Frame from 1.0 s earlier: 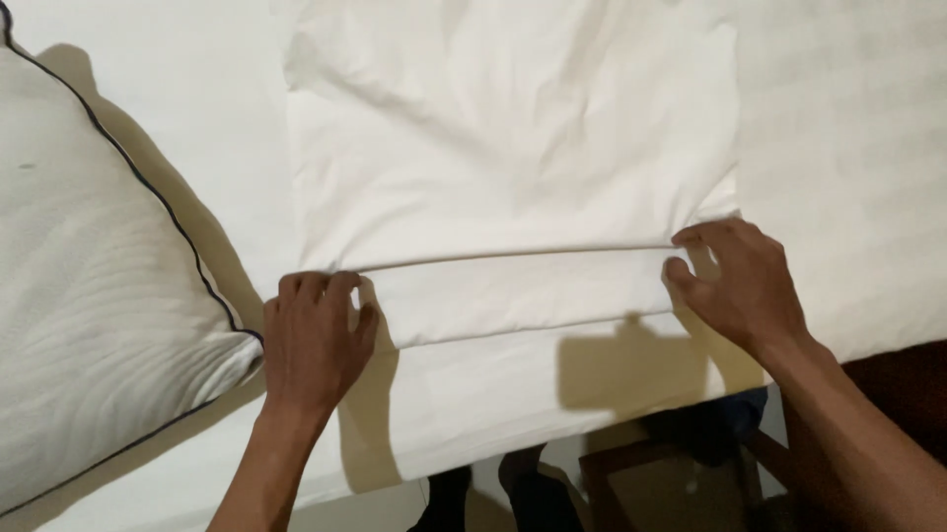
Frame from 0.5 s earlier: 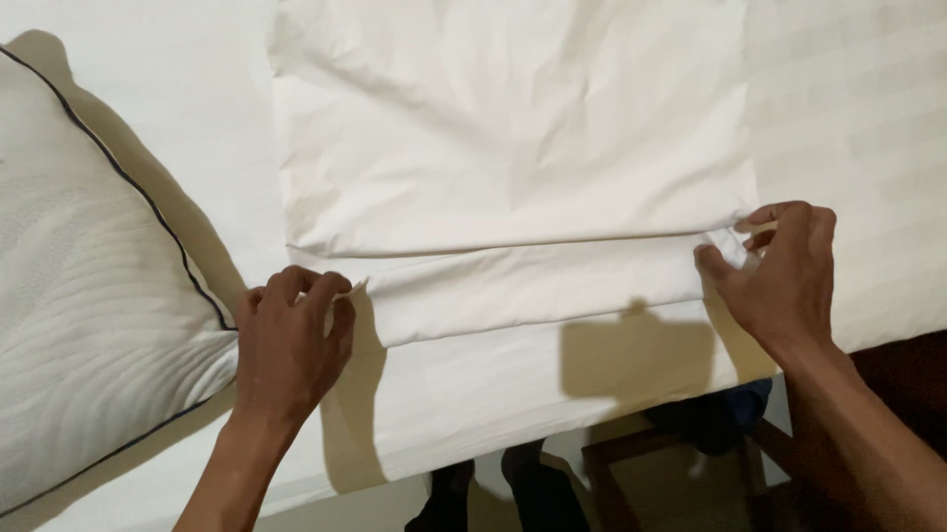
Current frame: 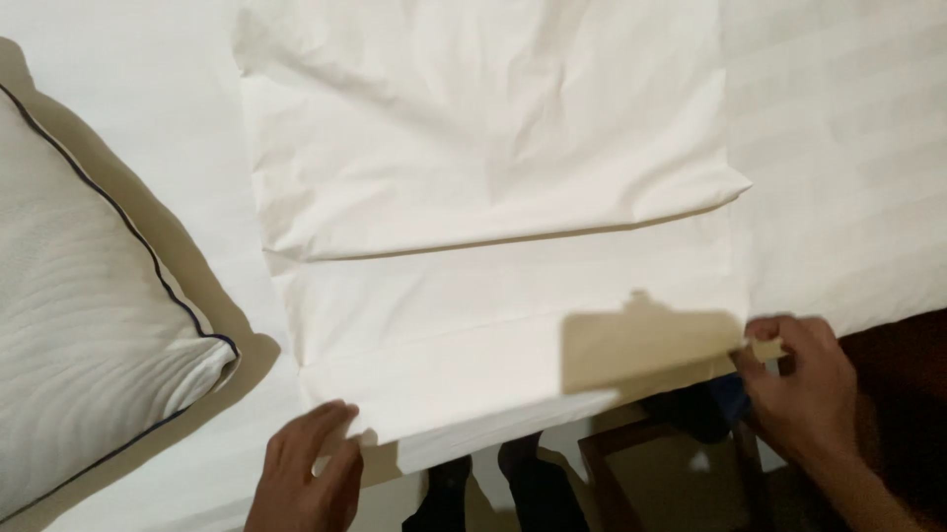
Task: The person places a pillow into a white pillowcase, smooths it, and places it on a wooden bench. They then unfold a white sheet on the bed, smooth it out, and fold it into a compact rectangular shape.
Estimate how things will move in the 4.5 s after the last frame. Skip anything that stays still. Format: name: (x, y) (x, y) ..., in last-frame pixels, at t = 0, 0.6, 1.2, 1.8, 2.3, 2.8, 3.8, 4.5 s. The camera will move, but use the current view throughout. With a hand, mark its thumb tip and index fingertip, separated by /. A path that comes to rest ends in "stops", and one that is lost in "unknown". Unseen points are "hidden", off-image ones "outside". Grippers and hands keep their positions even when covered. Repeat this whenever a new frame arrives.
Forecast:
white pillowcase: (500, 185) (505, 196) (516, 183) (507, 178) (505, 197) (527, 218) (511, 234) (531, 285)
left hand: (362, 461)/(358, 452) (469, 289)/(461, 232) (272, 123)/(243, 118) (470, 241)/(444, 174) (371, 380)/(332, 331) (373, 452)/(369, 437) (366, 498)/(351, 492) (369, 521)/(353, 506)
right hand: (734, 353)/(747, 346) (531, 279)/(522, 226) (737, 43)/(767, 20) (536, 192)/(549, 111) (746, 283)/(776, 226) (748, 434)/(756, 405) (726, 398)/(757, 371) (736, 443)/(730, 427)

